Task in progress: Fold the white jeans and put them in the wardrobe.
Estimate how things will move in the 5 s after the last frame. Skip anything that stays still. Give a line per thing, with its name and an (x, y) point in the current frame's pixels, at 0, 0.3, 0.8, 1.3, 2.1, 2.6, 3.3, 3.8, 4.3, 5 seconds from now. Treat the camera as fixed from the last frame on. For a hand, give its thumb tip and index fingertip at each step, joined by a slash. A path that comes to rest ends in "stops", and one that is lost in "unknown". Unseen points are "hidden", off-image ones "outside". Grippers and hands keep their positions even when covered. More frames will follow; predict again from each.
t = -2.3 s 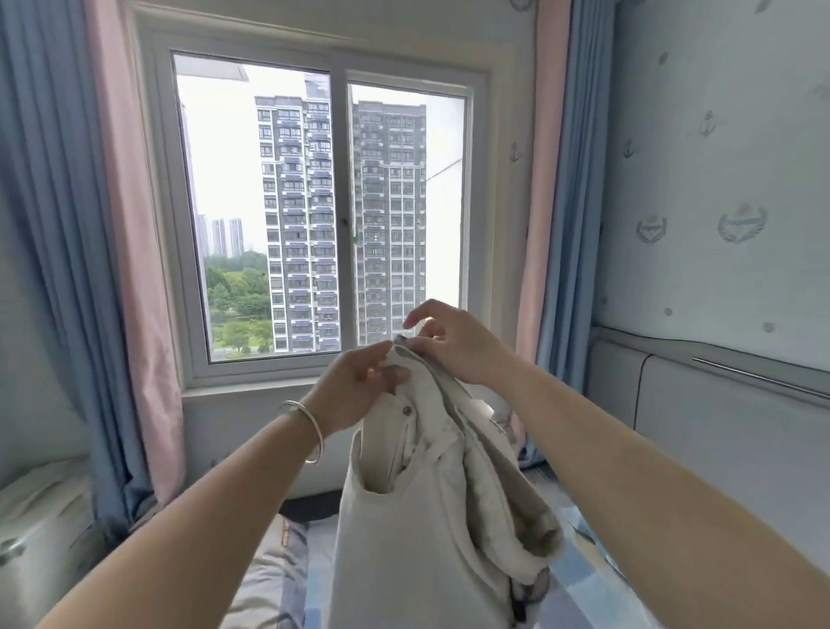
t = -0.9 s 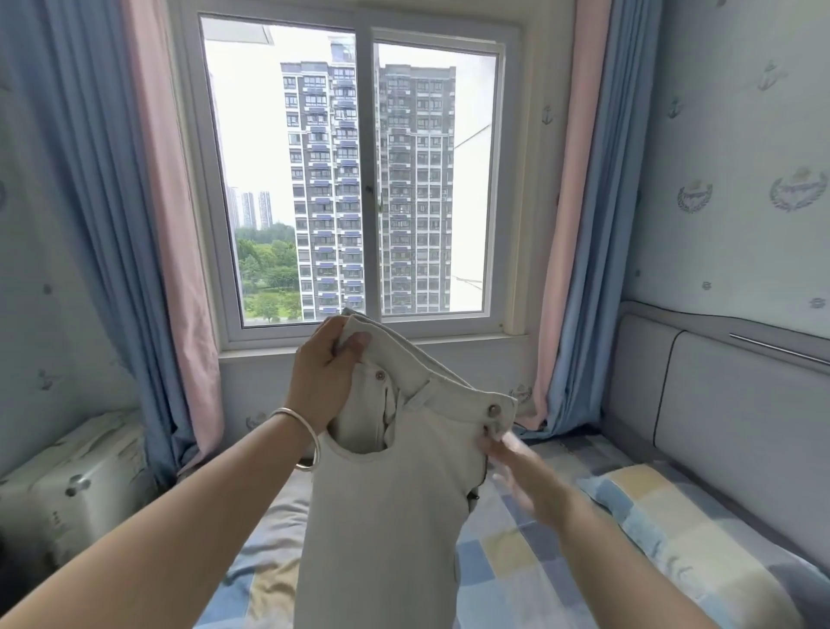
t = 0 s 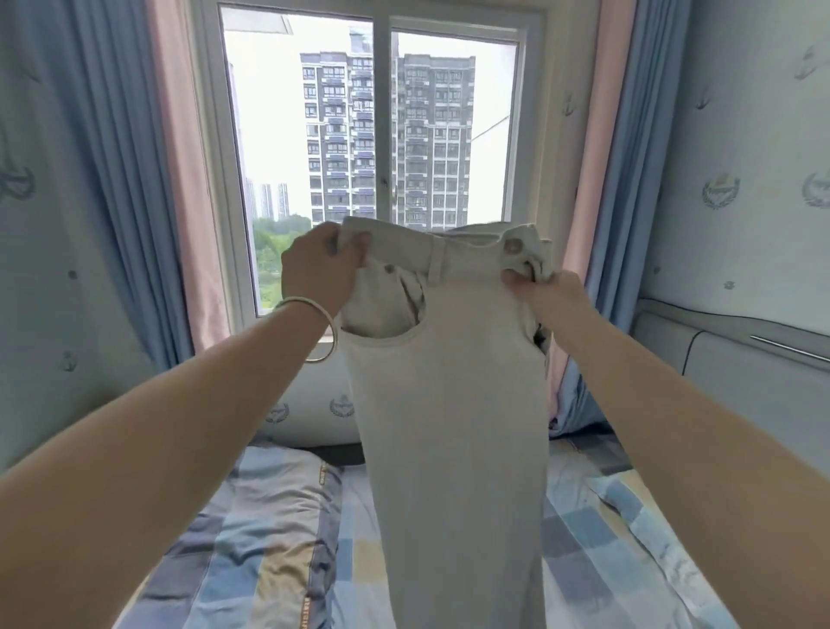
white jeans: (454, 428) (476, 412) (497, 440) (493, 430) (514, 373) (477, 468) (467, 623) outside outside outside
left hand: (363, 230)/(350, 256) (395, 212)/(376, 222) (417, 276)/(399, 276) (421, 259)/(418, 259) (443, 171)/(432, 190) (432, 370)/(417, 382) outside outside outside outside
right hand: (507, 269)/(510, 278) (538, 223)/(533, 232) (557, 268)/(558, 277) (578, 279)/(593, 268) (608, 185)/(623, 188) (501, 378)/(507, 376) outside outside outside outside

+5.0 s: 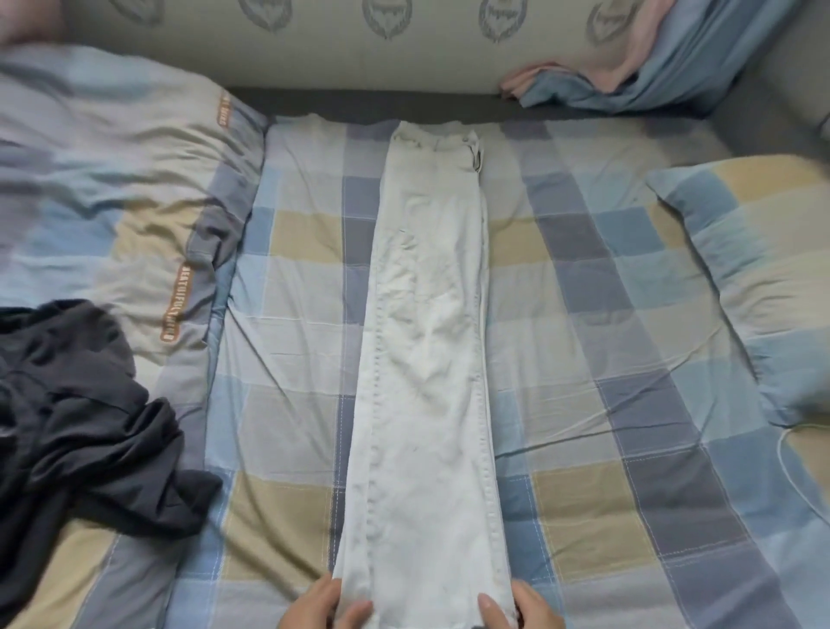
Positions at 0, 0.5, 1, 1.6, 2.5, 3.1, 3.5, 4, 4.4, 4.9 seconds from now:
white jeans: (425, 376) (483, 196) (420, 397) (418, 397) (419, 404) (421, 413) (427, 395) (424, 353) stops
left hand: (385, 596)/(378, 610) (346, 360)/(373, 369) (338, 619)/outside (352, 538)/(352, 546) (351, 624)/(323, 627) outside outside (375, 459)/(367, 467) (371, 515)/(355, 534) (360, 504)/(342, 514)
right hand: (465, 594)/(477, 613) (644, 332)/(587, 381) outside (476, 536)/(475, 545) (473, 624)/(501, 623) outside outside (471, 465)/(473, 463) (472, 516)/(472, 522) (478, 496)/(485, 506)

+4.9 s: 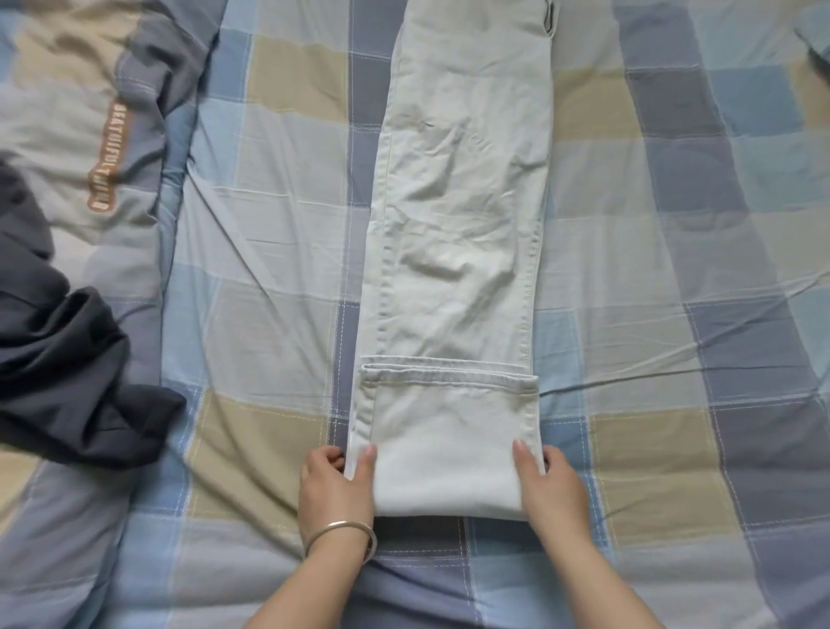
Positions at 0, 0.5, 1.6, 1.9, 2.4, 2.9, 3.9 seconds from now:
white jeans: (456, 259) (453, 346) (456, 266) (457, 268) (440, 419) (442, 362) (443, 371)
left hand: (364, 440)/(341, 449) outside (381, 404)/(364, 407) (380, 397)/(364, 350) outside (369, 441)/(329, 452) (357, 488)/(350, 488)
right hand: (517, 440)/(522, 451) outside (512, 406)/(524, 409) (524, 400)/(539, 373) outside (505, 459)/(511, 465) (501, 500)/(520, 505)

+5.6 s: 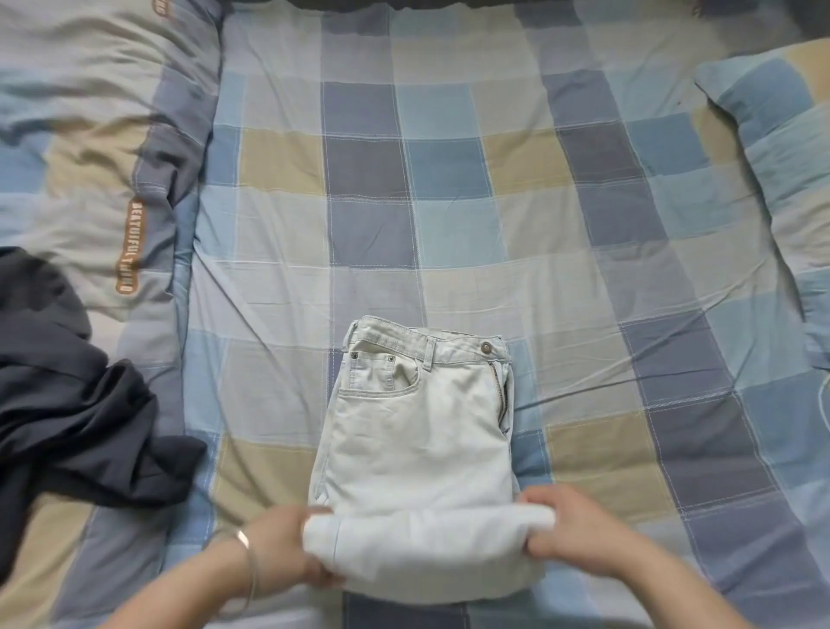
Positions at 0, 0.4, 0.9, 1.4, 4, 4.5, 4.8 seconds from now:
white jeans: (421, 467) (433, 416) (430, 407) (431, 416) hidden hidden hidden
left hand: (341, 587)/(351, 557) (376, 358)/(371, 368) (371, 376)/(352, 362) (368, 404)/(355, 383) unknown
right hand: (533, 555)/(516, 539) (511, 367)/(513, 371) (485, 391)/(498, 377) (491, 419)/(501, 421) unknown

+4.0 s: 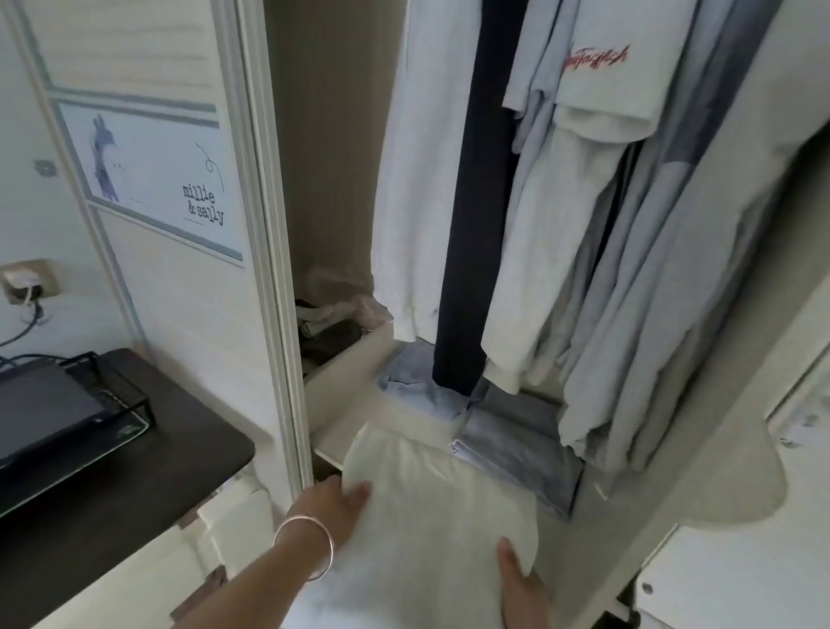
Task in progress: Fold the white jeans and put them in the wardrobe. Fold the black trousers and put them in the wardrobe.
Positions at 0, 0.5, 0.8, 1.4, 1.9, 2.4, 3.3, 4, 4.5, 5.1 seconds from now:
white jeans: (434, 538) (412, 481) (404, 460) (393, 434) (393, 434) hidden hidden hidden hidden hidden

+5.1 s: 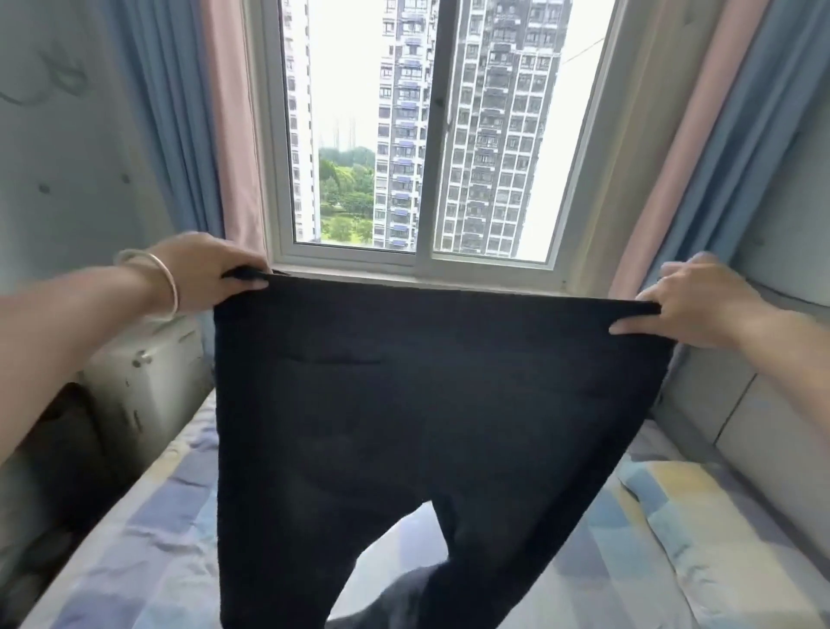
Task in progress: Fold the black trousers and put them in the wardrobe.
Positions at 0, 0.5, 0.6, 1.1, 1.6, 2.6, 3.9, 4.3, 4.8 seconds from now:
black trousers: (421, 441) (425, 428) (433, 418) (453, 396) (471, 341) (523, 315) (482, 330) (507, 288) (563, 272)
left hand: (265, 281)/(265, 277) (257, 258)/(218, 261) (264, 255)/(222, 257) (256, 221)/(248, 211) (283, 172)/(279, 208) (608, 64)/(588, 116) (422, 52)/(449, 89) outside outside
right hand: (601, 325)/(623, 321) (646, 328)/(656, 321) (659, 295)/(663, 287) (700, 245)/(711, 241) (710, 168)/(686, 201) (521, 134)/(542, 103) (592, 170)/(569, 168) (687, 4)/outside outside

